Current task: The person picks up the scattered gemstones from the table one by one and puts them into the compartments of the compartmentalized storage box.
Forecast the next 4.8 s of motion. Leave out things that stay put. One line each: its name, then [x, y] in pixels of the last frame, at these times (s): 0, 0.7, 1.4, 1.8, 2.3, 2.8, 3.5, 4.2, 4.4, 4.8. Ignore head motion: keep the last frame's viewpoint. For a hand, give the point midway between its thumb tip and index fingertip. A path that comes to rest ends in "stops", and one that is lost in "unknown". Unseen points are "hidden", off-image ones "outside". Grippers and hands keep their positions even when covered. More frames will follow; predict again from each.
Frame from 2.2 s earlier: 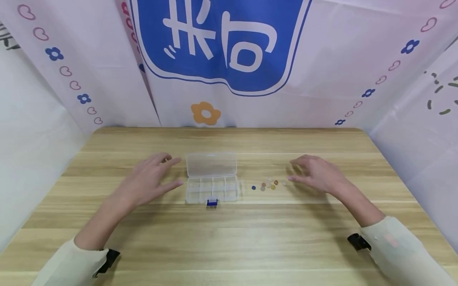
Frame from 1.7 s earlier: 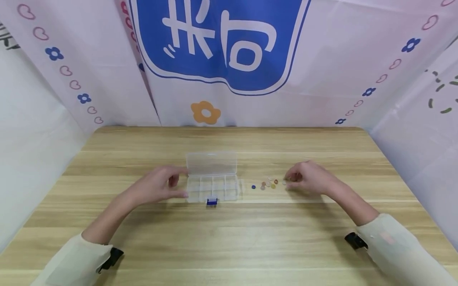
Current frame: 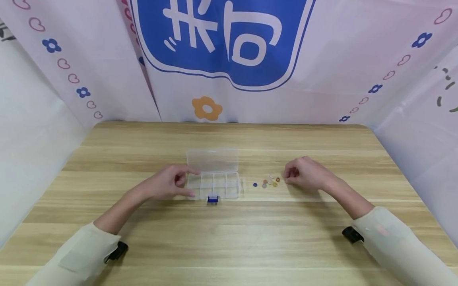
pale translucent gemstone: [285, 180] [287, 176] [281, 170] [275, 169] [268, 168] [263, 167] [255, 168] [247, 170] [243, 172] [239, 172]
right hand: [279, 181] [280, 176] [274, 170] [269, 170] [261, 169] [258, 169] [250, 168] [241, 170] [238, 172] [234, 174]

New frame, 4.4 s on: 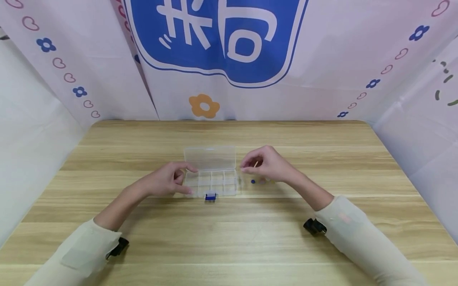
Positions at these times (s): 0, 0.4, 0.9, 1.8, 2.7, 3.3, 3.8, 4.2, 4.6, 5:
pale translucent gemstone: [240, 169] [236, 170] [231, 171] [219, 172] [208, 174] [200, 177] [197, 176] [194, 176] [192, 177] [191, 178]
right hand: [235, 170] [231, 171] [227, 172] [214, 174] [202, 175] [195, 177] [192, 177] [191, 177] [188, 177] [186, 177]

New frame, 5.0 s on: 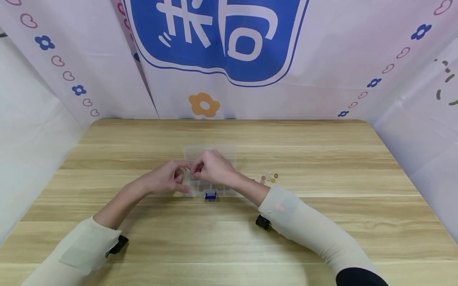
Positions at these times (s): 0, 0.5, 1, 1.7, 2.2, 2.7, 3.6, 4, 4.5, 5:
white gemstone: [270, 172] [270, 172] [270, 172] [270, 172] [270, 172] [270, 172] [270, 173] [270, 171] [268, 164] [265, 163]
right hand: [186, 176] [186, 176] [196, 174] [225, 167] [250, 160] [265, 165] [262, 171] [263, 169] [263, 164] [260, 163]

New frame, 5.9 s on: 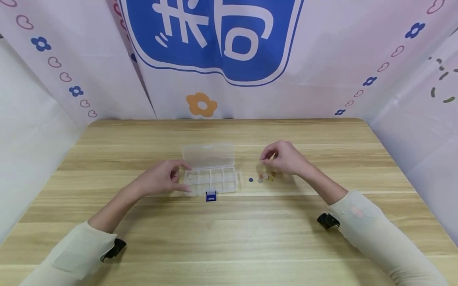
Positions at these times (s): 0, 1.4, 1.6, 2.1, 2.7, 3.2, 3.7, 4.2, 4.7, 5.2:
white gemstone: [261, 162] [240, 167] [233, 168] [211, 173] [198, 176] [192, 179] [190, 183] hidden hidden hidden
right hand: [255, 163] [234, 168] [227, 170] [206, 174] [193, 177] [188, 181] [187, 183] [190, 182] [212, 173] [240, 165]

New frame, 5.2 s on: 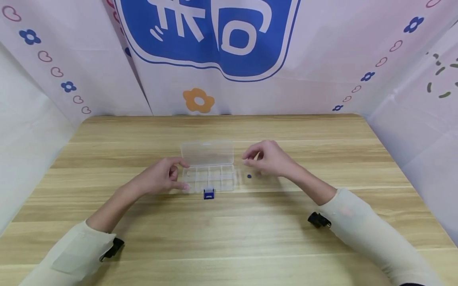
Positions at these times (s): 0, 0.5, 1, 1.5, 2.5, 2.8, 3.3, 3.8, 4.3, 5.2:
pink gemstone: [259, 173] [259, 173] [259, 173] [258, 172] [257, 170] [255, 167] [252, 164] [245, 161] [239, 161] [234, 164]
right hand: [238, 162] [251, 161] [250, 163] [251, 172] [251, 170] [250, 169] [247, 167] [240, 163] [233, 163] [229, 166]

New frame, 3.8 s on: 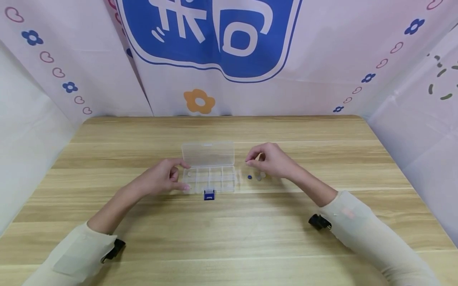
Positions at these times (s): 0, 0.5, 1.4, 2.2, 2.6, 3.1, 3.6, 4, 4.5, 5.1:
pink gemstone: [246, 162] [240, 162] [235, 164] [230, 166] [221, 167] [210, 169] [208, 168] [205, 167] [201, 168] [200, 169]
right hand: [240, 164] [234, 164] [230, 167] [224, 168] [215, 169] [205, 171] [203, 169] [199, 168] [196, 168] [194, 170]

